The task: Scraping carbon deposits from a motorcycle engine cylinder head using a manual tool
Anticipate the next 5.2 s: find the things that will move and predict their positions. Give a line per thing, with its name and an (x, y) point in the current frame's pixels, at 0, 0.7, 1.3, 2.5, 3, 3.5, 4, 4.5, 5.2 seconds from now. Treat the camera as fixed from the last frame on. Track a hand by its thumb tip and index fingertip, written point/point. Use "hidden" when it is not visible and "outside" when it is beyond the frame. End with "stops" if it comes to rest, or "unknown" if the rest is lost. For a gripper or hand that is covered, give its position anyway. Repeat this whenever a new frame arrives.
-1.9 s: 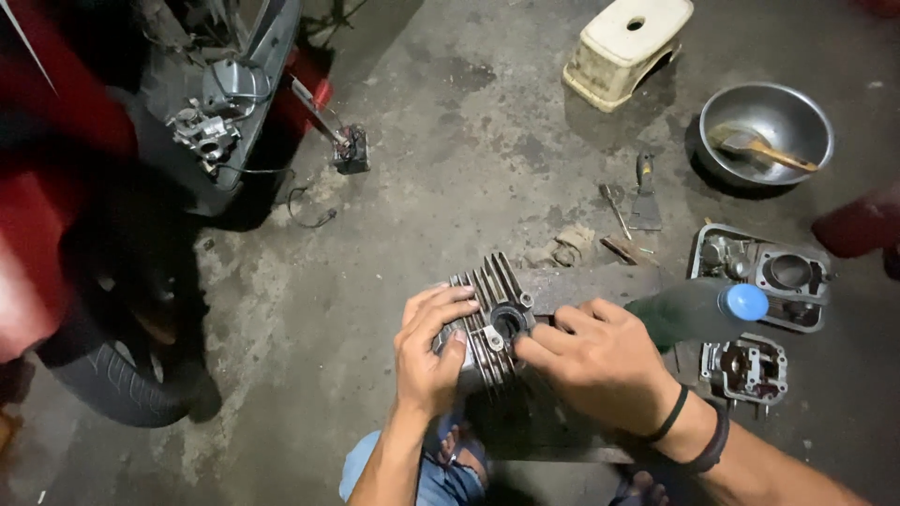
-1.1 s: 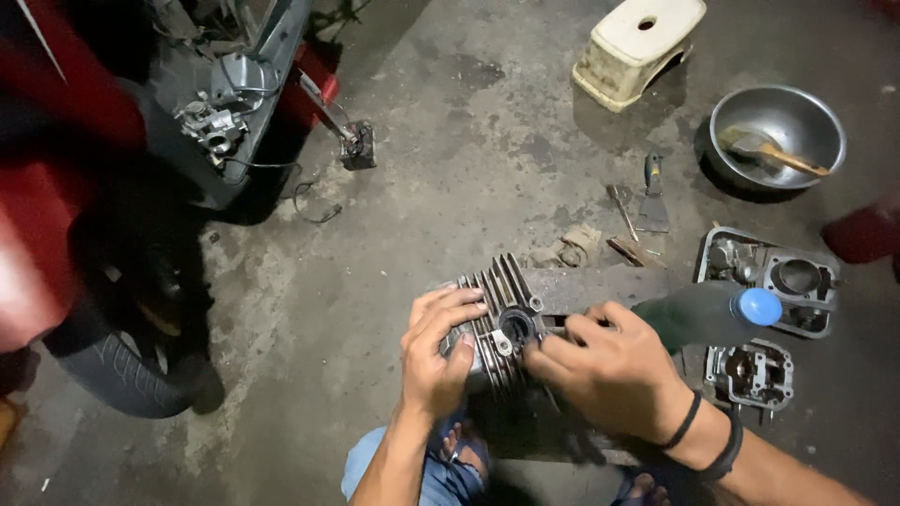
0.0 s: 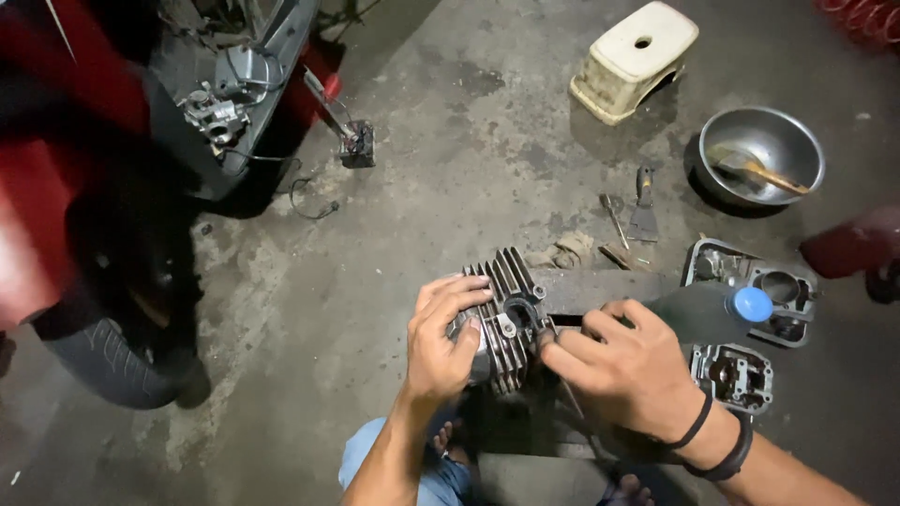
finned aluminium cylinder head: (498, 320) (500, 322) (497, 319) (495, 342) (509, 335) (512, 345) (507, 346) stops
metal T-handle scraping tool: (565, 379) (553, 366) (559, 365) (607, 410) (659, 432) (629, 410) (701, 434) (627, 411) (609, 405)
left hand: (473, 329)/(488, 299) (476, 327)/(491, 298) (474, 327)/(488, 298) (425, 295)/(435, 274) (411, 291)/(380, 270) (455, 311)/(440, 279) (488, 334)/(467, 288) (483, 326)/(466, 288) (486, 332)/(471, 295)
right hand: (564, 349)/(551, 340) (550, 347)/(538, 328) (553, 344)/(543, 324) (570, 376)/(567, 349) (614, 384)/(622, 356) (600, 359)/(600, 340) (662, 389)/(653, 364) (571, 392)/(592, 398) (562, 385)/(576, 395)

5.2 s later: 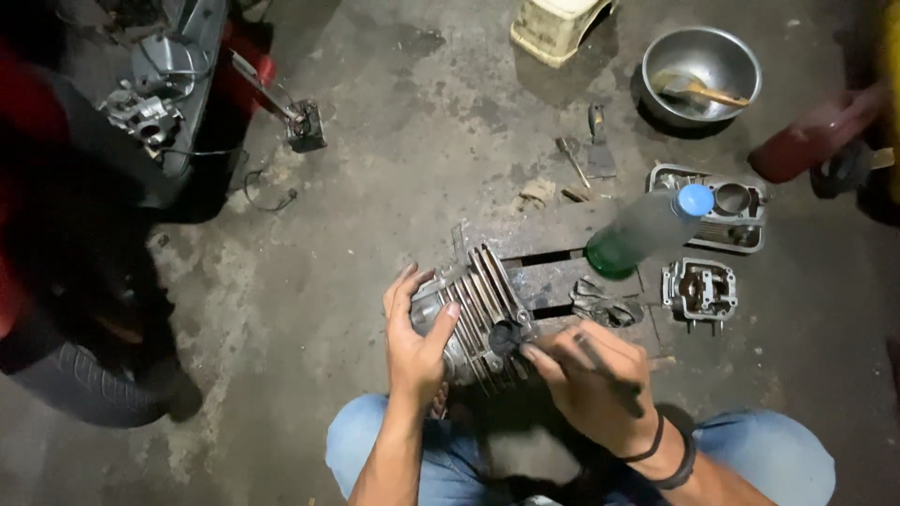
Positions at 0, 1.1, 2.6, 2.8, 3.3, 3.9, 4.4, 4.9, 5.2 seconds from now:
metal T-handle scraping tool: (579, 360) (588, 360) (593, 366) (600, 367) (578, 357) (558, 351) (580, 359) (581, 385) (609, 388)
right hand: (533, 349)/(546, 356) (533, 344)/(545, 348) (543, 352)/(553, 354) (546, 347)/(547, 347) (529, 338)/(524, 341) (515, 332)/(531, 338) (522, 343)/(530, 346) (522, 357)/(525, 362) (543, 360)/(539, 364)

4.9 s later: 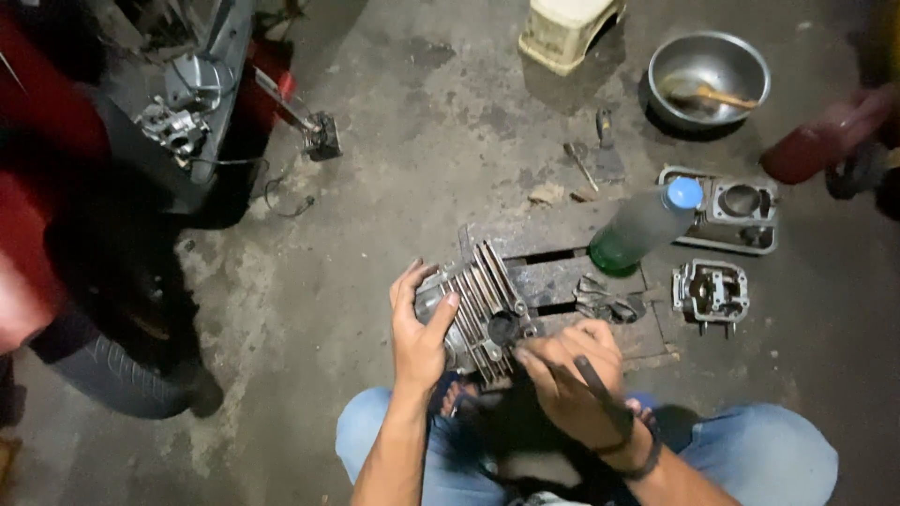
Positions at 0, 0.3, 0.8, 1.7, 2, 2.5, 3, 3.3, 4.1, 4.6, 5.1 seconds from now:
finned aluminium cylinder head: (472, 315) (478, 313) (480, 303) (484, 281) (474, 280) (474, 281) (477, 294) (480, 299) (459, 306) (445, 311) (498, 392)
metal T-handle scraping tool: (574, 377) (604, 379) (705, 379) (621, 346) (631, 355) (634, 347) (587, 297) (609, 294) stops
left hand: (453, 300)/(435, 271) (456, 302)/(438, 273) (437, 289)/(423, 260) (478, 334)/(444, 247) (463, 326)/(434, 242) (462, 343)/(436, 252) (480, 363)/(451, 274) (487, 368)/(451, 278) (416, 305)/(400, 261) (409, 323)/(381, 277) (361, 357)/(381, 301)
right hand: (520, 351)/(523, 355) (539, 353)/(536, 358) (621, 325)/(623, 320) (583, 370)/(581, 363) (589, 376)/(585, 354) (599, 349)/(601, 346) (586, 318)/(592, 309) (512, 365)/(531, 292) (487, 367)/(513, 303) (504, 338)/(512, 312) (574, 415)/(573, 339)

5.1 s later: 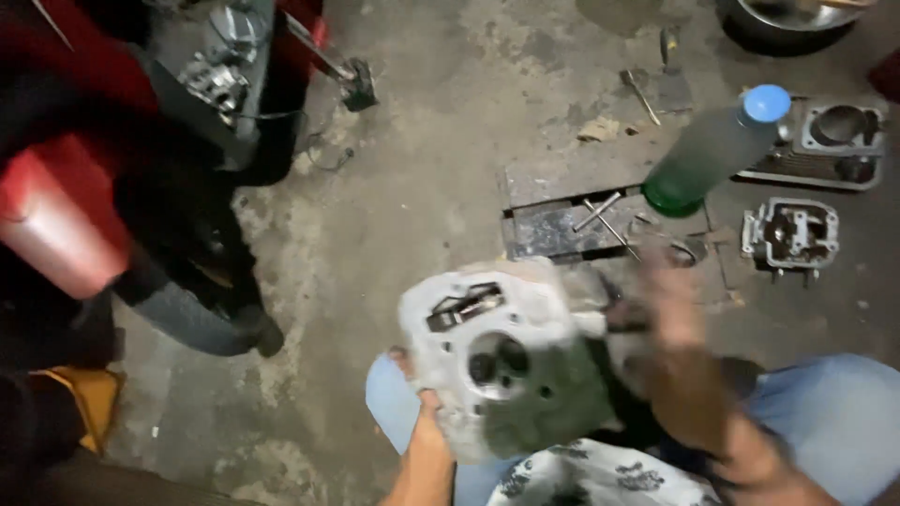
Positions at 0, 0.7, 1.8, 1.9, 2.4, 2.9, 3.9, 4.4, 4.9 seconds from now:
finned aluminium cylinder head: (506, 358) (516, 337) (505, 326) (513, 320) (540, 332) (521, 319) (496, 316) stops
metal T-handle scraping tool: (624, 242) (624, 242) (624, 242) (624, 242) (624, 242) (624, 242) (605, 259) stops
left hand: (366, 323)/(393, 267) (387, 339)/(416, 307) (399, 315)/(433, 294) (405, 310)/(440, 290) (454, 303)/(487, 291) (413, 299)/(454, 283) (417, 290)/(430, 269) (434, 283)/(440, 269) (427, 271)/(439, 266)
right hand: (569, 390)/(574, 311) (581, 361)/(580, 290) (558, 414)/(573, 297) (575, 404)/(587, 295) (611, 416)/(640, 320) (584, 417)/(611, 332) (628, 301)/(644, 280) (639, 300)/(652, 270) (632, 302)/(649, 278)

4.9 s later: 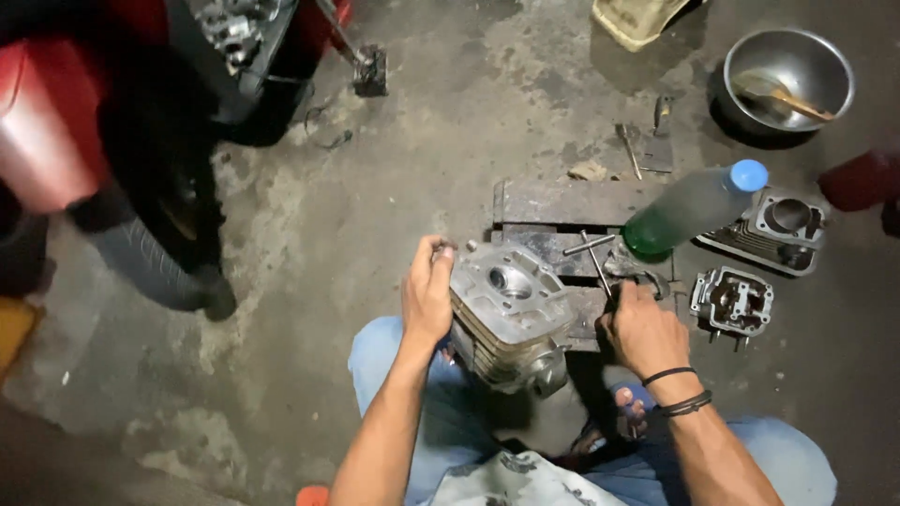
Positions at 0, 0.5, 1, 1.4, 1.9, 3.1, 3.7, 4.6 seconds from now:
metal T-handle scraping tool: (603, 278) (623, 241) (609, 307) (580, 309) (566, 342) (564, 353) (610, 313) (598, 322)
left hand: (446, 250)/(454, 249) (442, 257)/(447, 246) (451, 261)/(462, 253) (453, 259)/(464, 251) (455, 259)/(467, 251) (462, 260)/(477, 255) (461, 251)/(476, 246) (466, 249)/(480, 245)
right hand: (613, 320)/(631, 302) (629, 294)/(630, 275) (543, 289)/(542, 284) (539, 294)/(530, 297) (536, 305)/(520, 302) (538, 321)/(522, 315) (552, 292)/(544, 296) (553, 299)/(540, 304)

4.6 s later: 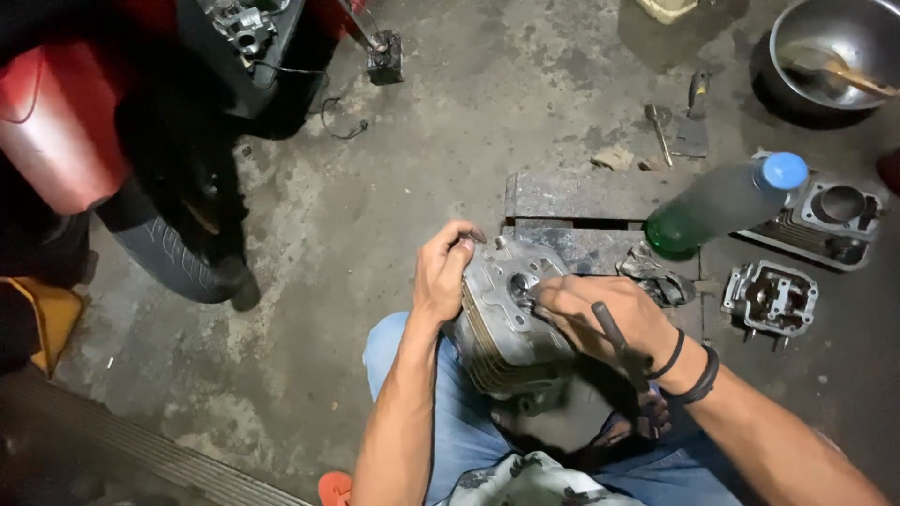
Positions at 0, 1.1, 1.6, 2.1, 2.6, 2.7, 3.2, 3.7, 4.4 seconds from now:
metal T-handle scraping tool: (593, 332) (582, 350) (586, 351) (586, 351) (587, 364) (577, 341) (579, 341) (574, 343) (566, 307)
right hand: (553, 302)/(540, 307) (536, 306)/(532, 303) (539, 307)/(534, 304) (539, 309)/(536, 308) (532, 311)/(530, 307) (531, 302)/(530, 304) (545, 318)/(531, 303) (529, 305)/(538, 304) (542, 283)/(553, 310)

